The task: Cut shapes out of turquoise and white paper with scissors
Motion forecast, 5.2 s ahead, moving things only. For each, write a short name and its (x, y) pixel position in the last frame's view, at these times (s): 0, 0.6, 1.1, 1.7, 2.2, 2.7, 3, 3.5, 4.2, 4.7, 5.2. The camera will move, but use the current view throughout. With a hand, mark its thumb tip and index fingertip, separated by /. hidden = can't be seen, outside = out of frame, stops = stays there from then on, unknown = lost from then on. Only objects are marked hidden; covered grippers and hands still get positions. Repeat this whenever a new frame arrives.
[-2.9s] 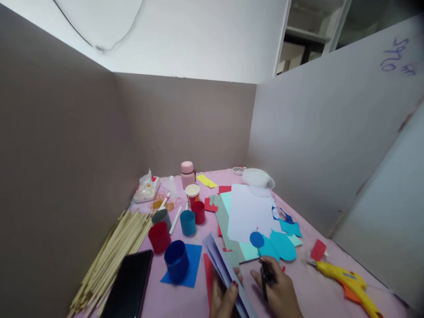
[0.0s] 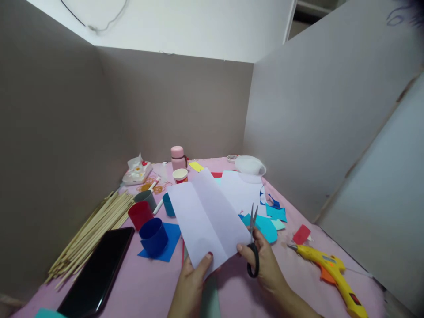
folded white paper sheet: (208, 221) (198, 222) (180, 225) (198, 228) (208, 209) (210, 201) (215, 222) (206, 220) (207, 227) (231, 250) (238, 251)
black-handled scissors: (252, 242) (253, 238) (242, 258) (271, 226) (291, 224) (283, 231) (293, 238) (254, 240) (260, 243) (271, 231) (270, 234)
left hand: (213, 248)/(205, 237) (201, 243)/(199, 233) (194, 242)/(193, 239) (209, 247)/(210, 240) (218, 230)/(218, 226) (224, 216)/(222, 211) (226, 241)/(222, 236) (215, 248)/(212, 238) (207, 244)/(202, 233) (216, 261)/(219, 245) (224, 248)/(223, 236)
right hand: (236, 245)/(241, 232) (239, 240)/(240, 233) (228, 263)/(228, 250) (264, 223)/(260, 224) (292, 219)/(280, 221) (273, 226)/(268, 225) (283, 229)/(279, 222) (234, 247)/(240, 232) (244, 243)/(246, 234) (260, 234)/(259, 226) (257, 240)/(260, 230)

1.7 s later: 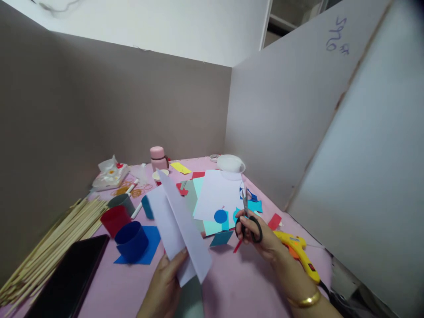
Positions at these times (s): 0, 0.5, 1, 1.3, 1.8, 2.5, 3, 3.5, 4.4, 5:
folded white paper sheet: (179, 228) (189, 209) (190, 201) (196, 220) (186, 219) (188, 227) (211, 245) (218, 245) (181, 233) (205, 236)
black-handled scissors: (246, 218) (263, 214) (257, 222) (264, 226) (232, 233) (237, 235) (247, 223) (246, 225) (244, 270) (255, 248)
left hand: (190, 244)/(191, 238) (198, 228)/(199, 224) (204, 214)/(203, 209) (205, 237)/(203, 233) (196, 245)/(193, 236) (188, 242)/(184, 232) (197, 257)/(200, 242) (204, 243)/(204, 233) (185, 239)/(183, 230) (155, 229)/(168, 219)
right hand: (240, 216)/(238, 218) (263, 210)/(254, 213) (248, 218)/(245, 217) (255, 219)/(253, 214) (213, 241)/(219, 227) (223, 236)/(226, 229) (236, 226)/(237, 219) (234, 232)/(238, 223) (242, 268)/(232, 268) (238, 247)/(236, 231)

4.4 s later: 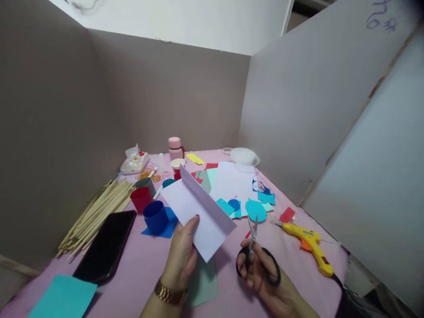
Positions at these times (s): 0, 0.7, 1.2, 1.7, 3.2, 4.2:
folded white paper sheet: (197, 212) (219, 216) (225, 232) (223, 219) (211, 197) (218, 199)
black-handled scissors: (254, 249) (266, 232) (271, 216) (272, 213) (242, 257) (244, 255)
left hand: (201, 217)/(199, 210) (176, 206)/(187, 199) (200, 217)/(199, 213) (182, 200)/(188, 197) (216, 224)/(215, 220) (220, 227)/(220, 219)
right hand: (253, 246)/(243, 247) (250, 229)/(248, 216) (261, 225)/(257, 213) (259, 218)/(260, 207) (236, 262)/(232, 262) (237, 260)/(232, 259)

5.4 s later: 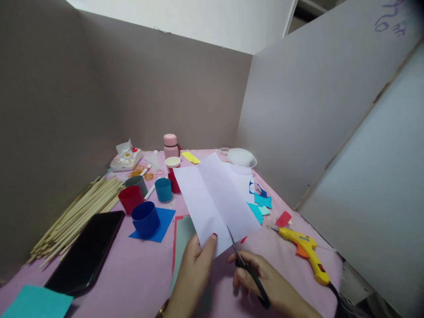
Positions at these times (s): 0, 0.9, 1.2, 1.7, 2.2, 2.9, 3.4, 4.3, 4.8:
folded white paper sheet: (215, 202) (214, 202) (214, 202) (214, 203) (213, 202) (211, 213) (213, 215) (216, 219) (216, 218)
left hand: (215, 232)/(214, 223) (215, 231)/(214, 224) (216, 231)/(214, 222) (215, 231)/(213, 222) (215, 230)/(213, 222) (209, 222)/(208, 219) (214, 227)/(212, 227) stops
right hand: (234, 269)/(228, 268) (237, 270)/(228, 268) (238, 271)/(229, 267) (238, 273)/(229, 268) (238, 272)/(230, 268) (242, 276)/(232, 270) (243, 277)/(231, 268) (243, 279)/(229, 278) unknown

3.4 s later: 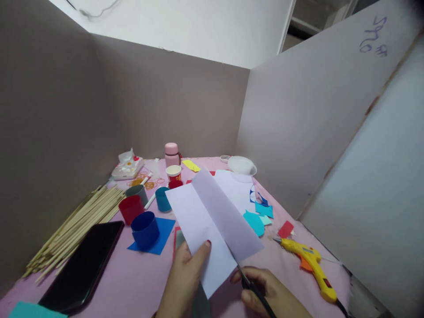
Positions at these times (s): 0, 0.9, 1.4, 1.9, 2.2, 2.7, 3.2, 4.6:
folded white paper sheet: (213, 226) (216, 230) (216, 228) (219, 235) (220, 236) (223, 237) (225, 238) (226, 240)
black-handled scissors: (244, 280) (246, 280) (247, 281) (249, 281) (249, 281) (251, 282) (255, 284) (256, 288)
right hand: (244, 293)/(233, 283) (244, 296)/(230, 294) unknown

